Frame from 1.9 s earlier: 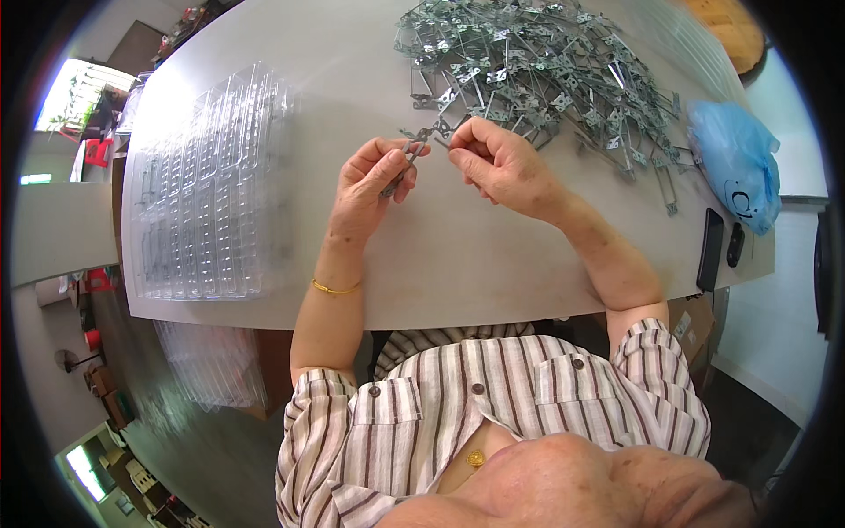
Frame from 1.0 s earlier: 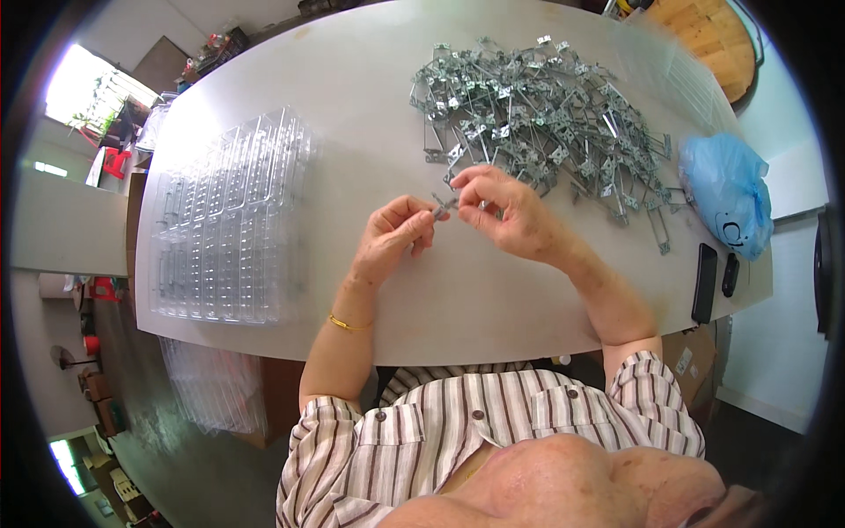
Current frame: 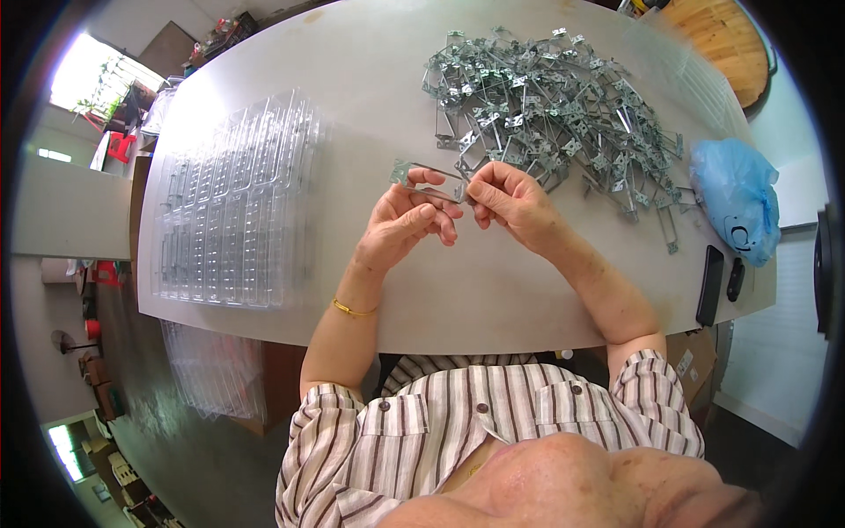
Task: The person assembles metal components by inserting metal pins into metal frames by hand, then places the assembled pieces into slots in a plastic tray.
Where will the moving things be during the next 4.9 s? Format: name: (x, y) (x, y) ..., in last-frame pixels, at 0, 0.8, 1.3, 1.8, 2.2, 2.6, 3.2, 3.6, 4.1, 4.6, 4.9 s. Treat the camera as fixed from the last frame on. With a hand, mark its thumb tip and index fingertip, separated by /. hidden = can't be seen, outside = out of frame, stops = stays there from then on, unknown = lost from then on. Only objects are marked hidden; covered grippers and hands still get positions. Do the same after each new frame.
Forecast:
metal frame bracket: (433, 183) (433, 198) (444, 202) (449, 197) (454, 214) (458, 229) (431, 212) (443, 203) (456, 219) (448, 211) (436, 215)
thin metal pin: (466, 189) (472, 170) (467, 180) (474, 187) (471, 195) (487, 211) (462, 188) (463, 191) (468, 207) (483, 196) (473, 192)
left hand: (428, 205)/(440, 174) (420, 195)/(451, 190) (435, 200)/(460, 204) (445, 208)/(455, 204) (457, 226)/(462, 216) (473, 236)/(468, 226) (422, 191)/(451, 209) (434, 202)/(448, 212) (452, 225)/(457, 227) (444, 212)/(458, 225) (422, 193)/(454, 213)
right hand: (474, 184)/(472, 192) (480, 180)/(479, 183) (477, 189)/(480, 191) (482, 195)/(476, 184) (478, 202)/(471, 199) (478, 210)/(488, 217) (471, 200)/(472, 199) (474, 199)/(472, 192) (474, 199)/(470, 212) (487, 181)/(493, 185) (478, 199)/(485, 188)

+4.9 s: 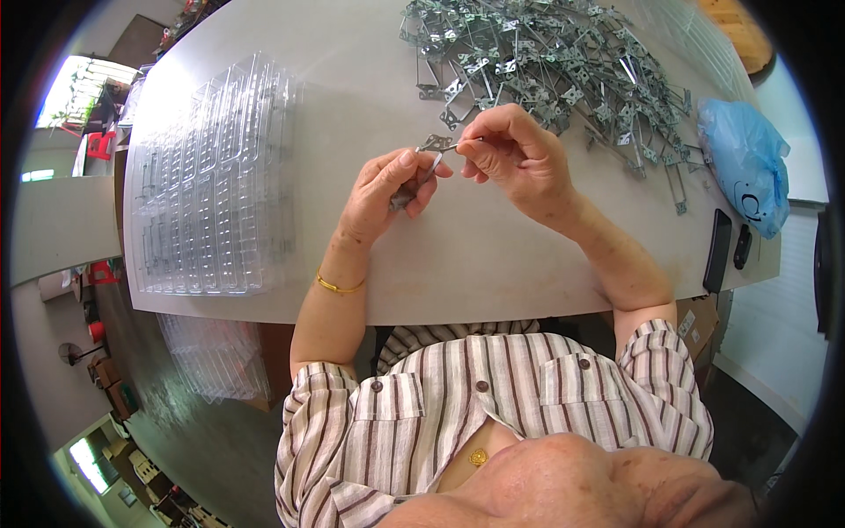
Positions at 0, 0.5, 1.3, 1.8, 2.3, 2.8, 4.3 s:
metal frame bracket: (421, 172) (435, 163) (441, 156) (441, 146) (423, 163) (218, 148) (168, 168)
thin metal pin: (461, 144) (439, 149) (462, 134) (446, 155) (433, 174) (421, 191) hidden
left hand: (404, 148)/(443, 169) (426, 160)/(451, 170) (454, 173)/(446, 147) (431, 153)/(433, 137) (442, 146)/(441, 148) (225, 175)/(229, 174) (167, 173)/(167, 178)
right hand: (467, 151)/(475, 140) (458, 159)/(470, 153) (467, 142)/(469, 144) (491, 108)/(488, 113) (511, 80)/(502, 92) (437, 190)/(441, 192) unknown

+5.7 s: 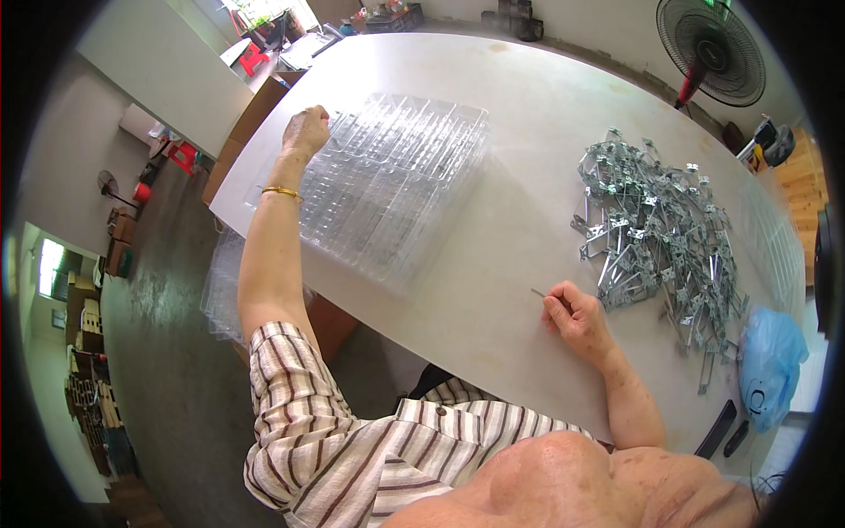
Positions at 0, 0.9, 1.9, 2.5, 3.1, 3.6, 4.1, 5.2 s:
metal frame bracket: (330, 124) (289, 247) hidden hidden hidden hidden hidden hidden
thin metal pin: (539, 293) (547, 265) (542, 276) (517, 314) (517, 314) (520, 310) (516, 311) (562, 272)
metal frame bracket: (581, 209) (581, 209) (581, 209) (573, 195) (568, 202) (568, 201) (572, 191) (546, 246)
left hand: (324, 121)/(325, 119) (680, 492)/(655, 486) (500, 238)/(509, 237) (571, 194)/(561, 191) (568, 187)/(563, 187) (573, 187)/(568, 191) (572, 183)/(570, 185) (545, 222)/(556, 245)
right hand: (548, 300)/(551, 305) (555, 273)/(554, 279) (552, 284)/(550, 287) (534, 320)/(536, 316) (532, 320)/(533, 316) (534, 316)/(534, 314) (530, 317)/(532, 315) (571, 287)/(565, 284)

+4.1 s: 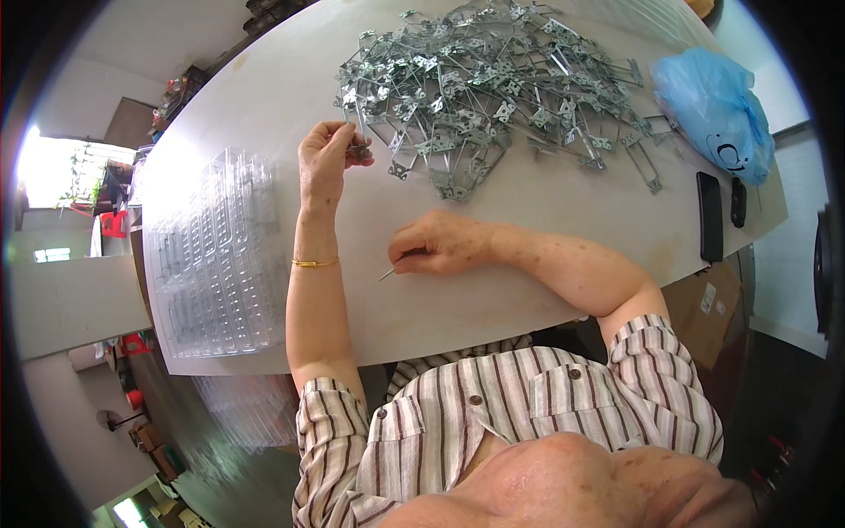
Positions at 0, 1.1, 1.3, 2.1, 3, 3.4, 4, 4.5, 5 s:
thin metal pin: (387, 275) (387, 215) (395, 193) (395, 196) (403, 191) (401, 194) (410, 204) (413, 200) (395, 209)
metal frame bracket: (357, 129) (358, 204) (368, 215) (386, 218) (366, 222) (378, 214) (398, 229) (373, 229) (391, 235)
left hand: (350, 123)/(354, 124) (341, 185)/(375, 190) (352, 194)/(387, 200) (395, 222)/(399, 217) (356, 203)/(387, 207) (373, 212)/(391, 213) (400, 233)/(406, 227) (365, 212)/(392, 217) (392, 235)/(407, 221)
right hand: (404, 269)/(406, 264) (405, 219)/(400, 221) (411, 201)/(406, 197) (409, 207)/(400, 200) (412, 202)/(410, 200) (411, 202)/(412, 203) (412, 202)/(417, 213) (421, 193)/(424, 188) (412, 214)/(427, 209)

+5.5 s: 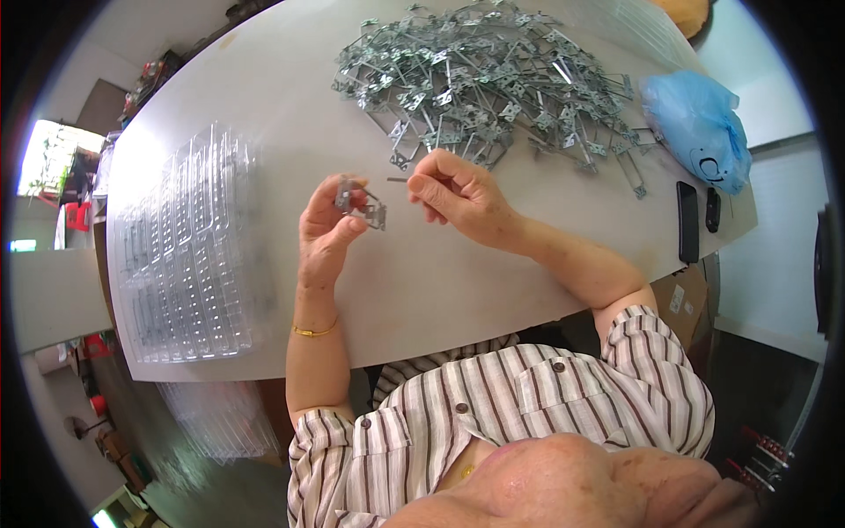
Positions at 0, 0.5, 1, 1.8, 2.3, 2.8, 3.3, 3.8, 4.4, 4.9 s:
thin metal pin: (397, 180) (399, 184) (407, 188) (412, 170) (412, 177) (406, 176) (400, 175) (401, 178) (403, 184) (436, 189)
metal frame bracket: (360, 203) (367, 200) (390, 193) (380, 188) (393, 199) (407, 222) (365, 200) (381, 198) (392, 204) (408, 225)
left hand: (357, 220)/(352, 179) (366, 224)/(352, 177) (362, 194)/(390, 200) (366, 200)/(389, 204) (386, 212)/(393, 222) (404, 225)/(398, 237) (350, 193)/(359, 220) (369, 202)/(377, 224) (382, 214)/(385, 232) (397, 228)/(394, 244)
right hand: (416, 181)/(420, 194) (408, 187)/(407, 194) (412, 201)/(420, 194) (420, 177)/(419, 166) (416, 181)/(401, 184) (417, 179)/(420, 181) (412, 188)/(411, 184) (415, 182)/(409, 181) (415, 175)/(404, 186) (423, 165)/(431, 169)

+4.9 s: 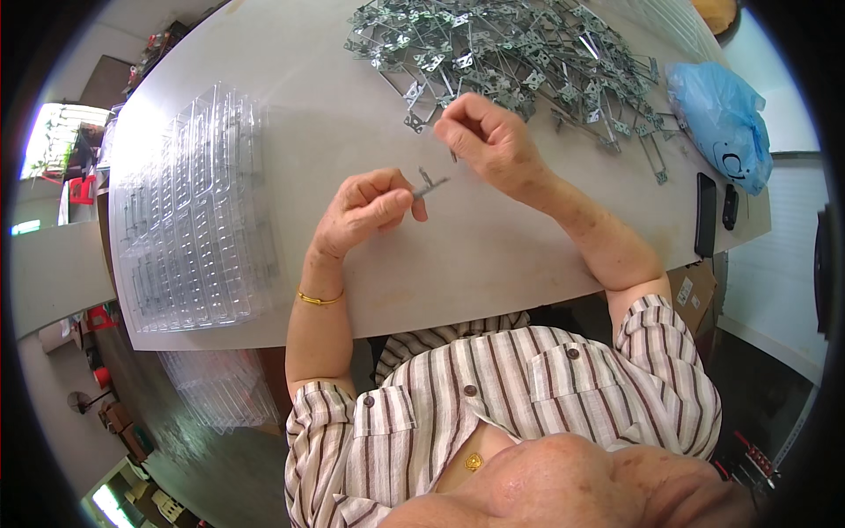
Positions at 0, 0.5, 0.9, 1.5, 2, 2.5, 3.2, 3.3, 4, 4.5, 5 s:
thin metal pin: (453, 154) (420, 146) (412, 148) (419, 141) hidden hidden (418, 178) (419, 180) (399, 184) (401, 150) (413, 143)
metal frame bracket: (421, 191) (389, 172) (407, 174) (399, 169) (408, 155) (402, 143) (400, 149) (398, 143) (368, 145) (374, 138) (387, 161)
left hand: (409, 193)/(406, 210) (373, 158)/(371, 192) (402, 176)/(403, 193) (388, 164)/(392, 180) (360, 147)/(387, 143) (370, 147)/(377, 138) (398, 157)/(399, 158) (395, 158)/(393, 157) (359, 164)/(341, 156) (372, 152)/(366, 154) (379, 149)/(403, 156)
right hand: (440, 129)/(449, 133) (432, 153)/(443, 145) (425, 160)/(437, 173) (435, 152)/(426, 162) (454, 149)/(448, 158) (437, 161)/(438, 158) (427, 183)/(432, 177) (428, 183)/(430, 178) (418, 190)/(417, 181) (417, 163)/(409, 153) (427, 154)/(420, 150)

